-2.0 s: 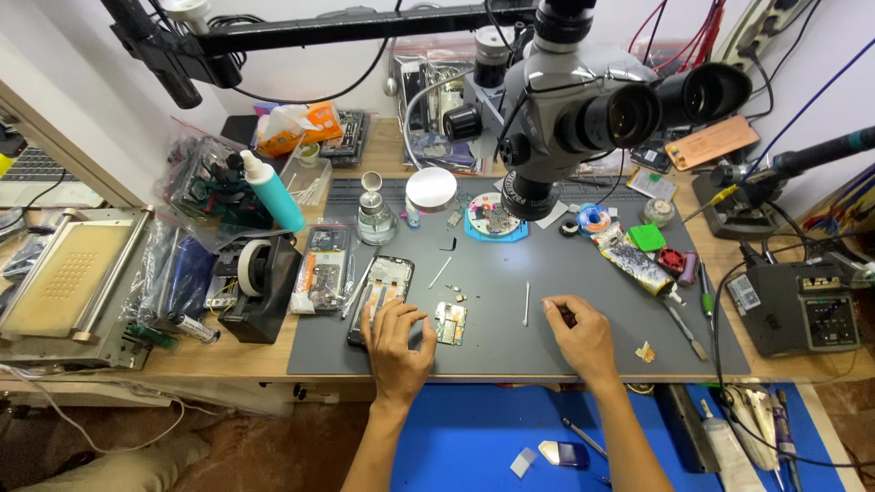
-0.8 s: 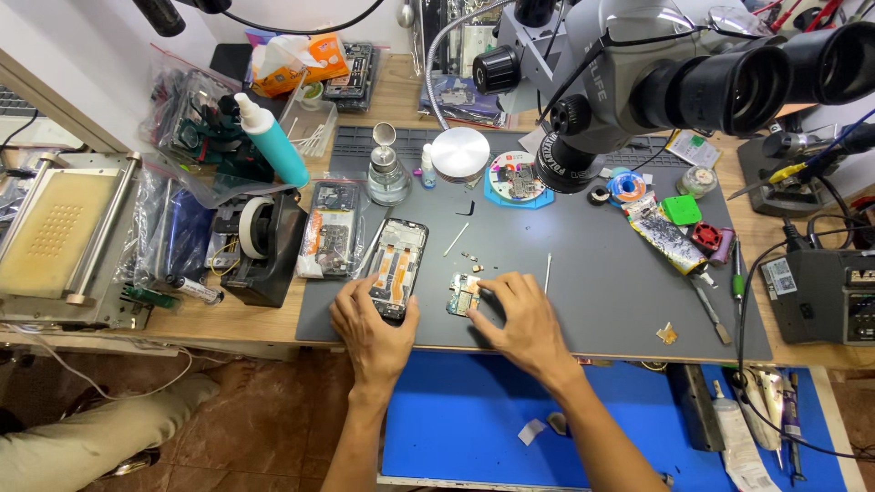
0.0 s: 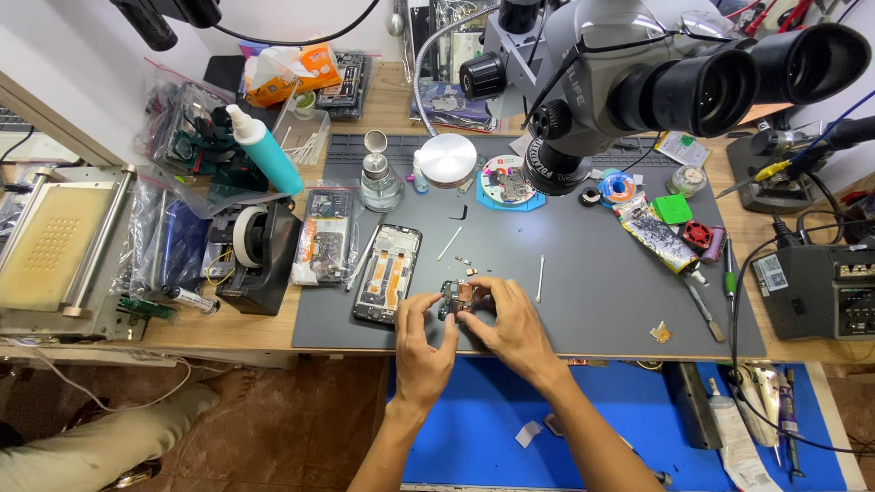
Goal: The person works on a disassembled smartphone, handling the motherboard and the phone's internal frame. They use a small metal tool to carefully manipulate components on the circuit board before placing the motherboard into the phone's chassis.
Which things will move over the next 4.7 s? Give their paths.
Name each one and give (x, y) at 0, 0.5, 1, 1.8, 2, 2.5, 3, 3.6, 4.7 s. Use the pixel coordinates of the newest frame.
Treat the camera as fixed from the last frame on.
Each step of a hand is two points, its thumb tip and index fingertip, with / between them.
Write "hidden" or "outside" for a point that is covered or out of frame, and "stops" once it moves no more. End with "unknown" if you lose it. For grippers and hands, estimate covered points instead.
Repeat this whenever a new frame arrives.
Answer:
phone motherboard: (458, 299) (484, 290) (491, 289) (487, 300) (487, 300) (487, 298) (482, 293) (493, 281) (498, 278)
left hand: (448, 318)/(440, 295) (486, 320)/(462, 281) (487, 314)/(475, 279) (481, 319)/(473, 284) (481, 321)/(474, 284) (481, 316)/(474, 284) (476, 315)/(471, 278) (480, 308)/(467, 269) (488, 299)/(476, 265)
right hand: (462, 317)/(467, 287) (505, 293)/(510, 288) (525, 292)/(527, 283) (565, 278)/(560, 274) (564, 278)/(560, 274) (560, 280)/(554, 276) (540, 289)/(537, 284) (516, 291)/(513, 283) (519, 293)/(524, 270)

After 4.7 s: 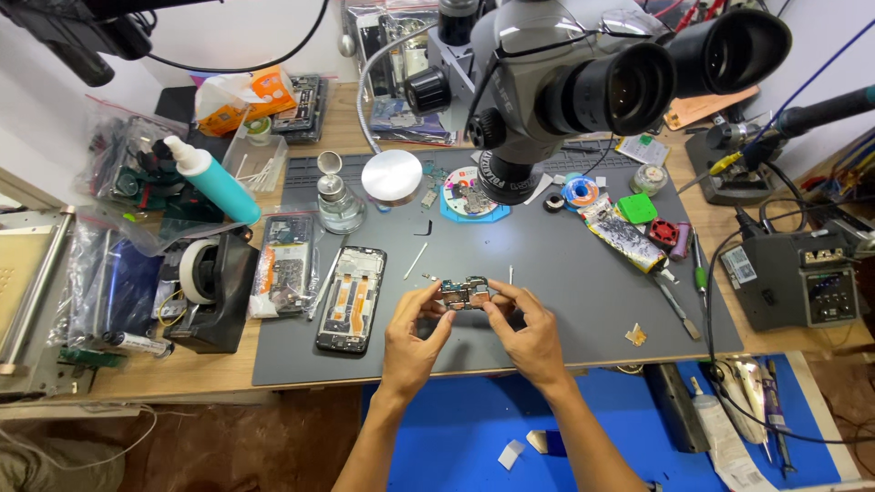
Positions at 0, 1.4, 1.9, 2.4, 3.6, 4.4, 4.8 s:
phone motherboard: (463, 292) (463, 296) (445, 298) (379, 296) (415, 298) (425, 297) (431, 301)
small camera module: (437, 289) (437, 289) (437, 289) (437, 289) (440, 286) (473, 291) (479, 287)
left hand: (454, 315)/(439, 281) (443, 310)/(438, 284) (458, 318)/(428, 276) (386, 304)/(364, 282) (446, 309)/(399, 272) (446, 312)/(413, 272) (455, 318)/(424, 276)
right hand: (486, 306)/(489, 282) (487, 311)/(485, 281) (463, 321)/(456, 299) (543, 277)/(540, 263) (434, 293)/(443, 288) (474, 294)/(471, 289) (481, 295)/(477, 286)

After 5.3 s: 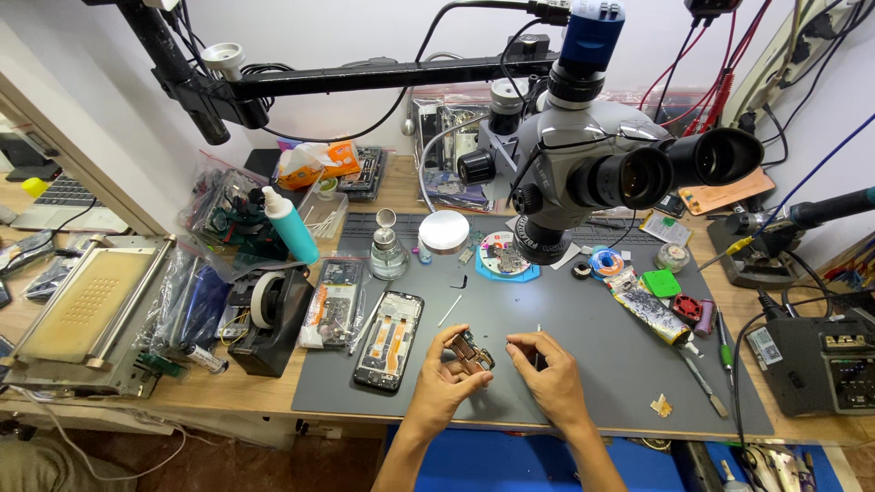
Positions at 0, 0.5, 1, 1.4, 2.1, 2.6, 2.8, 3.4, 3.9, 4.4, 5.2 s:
left hand: (490, 377)/(469, 327) (484, 368)/(468, 325) (477, 361)/(469, 325) (475, 361)/(469, 325) (476, 360)/(470, 325) (477, 361)/(470, 325) (479, 363)/(471, 325) (477, 362)/(469, 327) (475, 360)/(467, 326) (476, 361)/(467, 328) (477, 352)/(468, 326)

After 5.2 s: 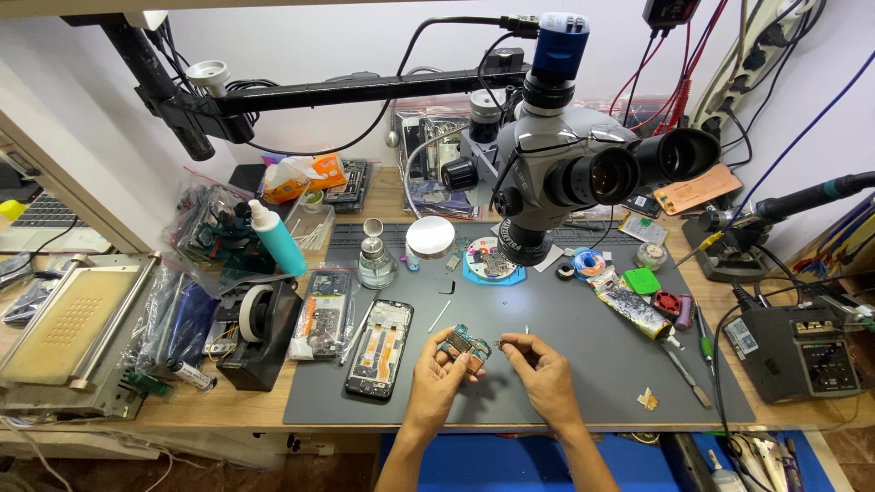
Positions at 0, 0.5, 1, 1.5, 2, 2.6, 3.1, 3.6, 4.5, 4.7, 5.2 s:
small camera module: (500, 343) (499, 341) (494, 335) (504, 333) (499, 338) (497, 343) (496, 346) (482, 351) (471, 359) stops
left hand: (467, 355)/(458, 330) (461, 355)/(458, 329) (453, 348)/(455, 324) (486, 372)/(452, 323) (486, 372)/(444, 324) (450, 346)/(449, 317) (454, 347)/(455, 336) (457, 354)/(458, 336) (463, 361)/(459, 340) stops
right hand: (506, 348)/(500, 339) (507, 344)/(503, 336) (501, 338)/(496, 329) (514, 334)/(507, 328) (502, 338)/(497, 330) (478, 371)/(472, 363) (500, 351)/(497, 342) (488, 354)/(486, 346) (475, 363)/(472, 357) (475, 363)/(472, 357) (483, 359)/(476, 354)

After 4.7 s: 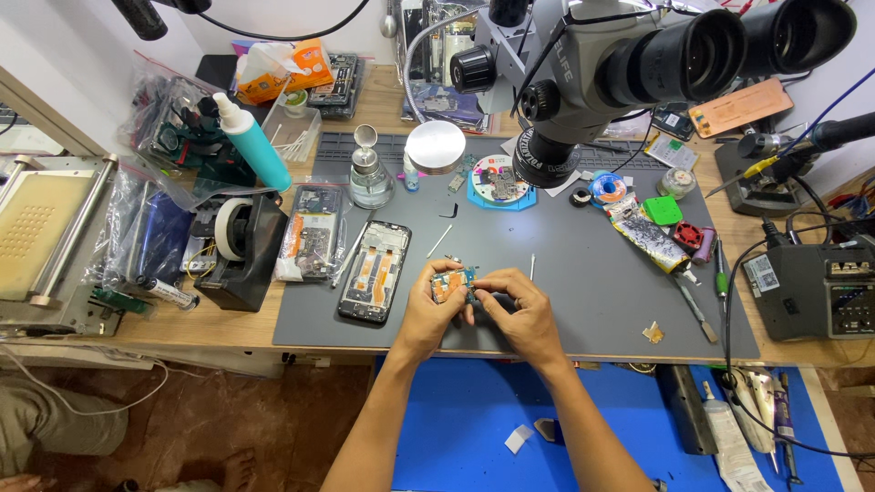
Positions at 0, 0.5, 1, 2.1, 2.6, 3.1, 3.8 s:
phone motherboard: (453, 286) (452, 285) (452, 286) (456, 287) (404, 273) (362, 286) (406, 297)
left hand: (465, 289)/(460, 267) (466, 288)/(460, 267) (467, 290)/(461, 268) (470, 292)/(466, 274) (381, 273)/(391, 261) (343, 293)/(358, 259) (384, 289)/(410, 261)
right hand: (477, 292)/(475, 285) (485, 287)/(478, 282) (484, 288)/(479, 281) (483, 292)/(476, 288) (502, 278)/(494, 272) (469, 272)/(466, 267) (463, 278)/(461, 277)

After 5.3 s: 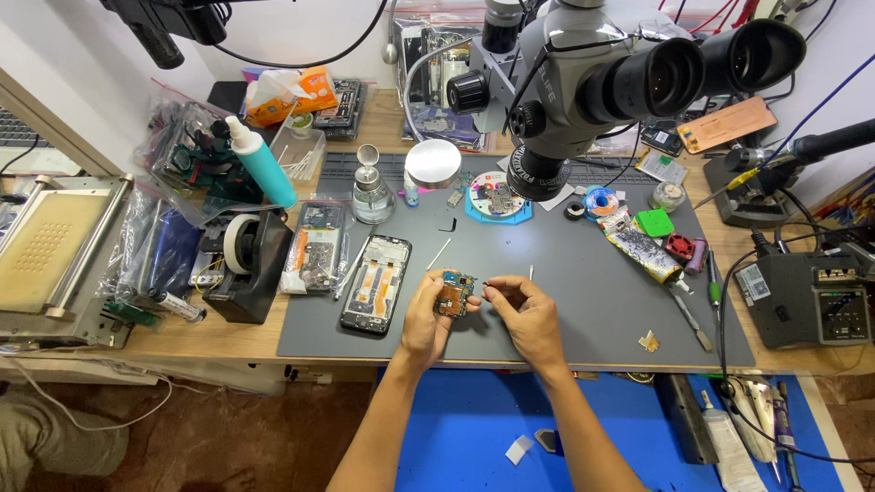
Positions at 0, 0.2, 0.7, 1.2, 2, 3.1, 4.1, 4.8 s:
left hand: (439, 281)/(454, 275) (444, 283)/(455, 275) (455, 279)/(453, 273) (459, 281)/(457, 268) (469, 289)/(464, 270) (472, 295)/(463, 278) (474, 293)/(469, 276) (475, 295)/(473, 277)

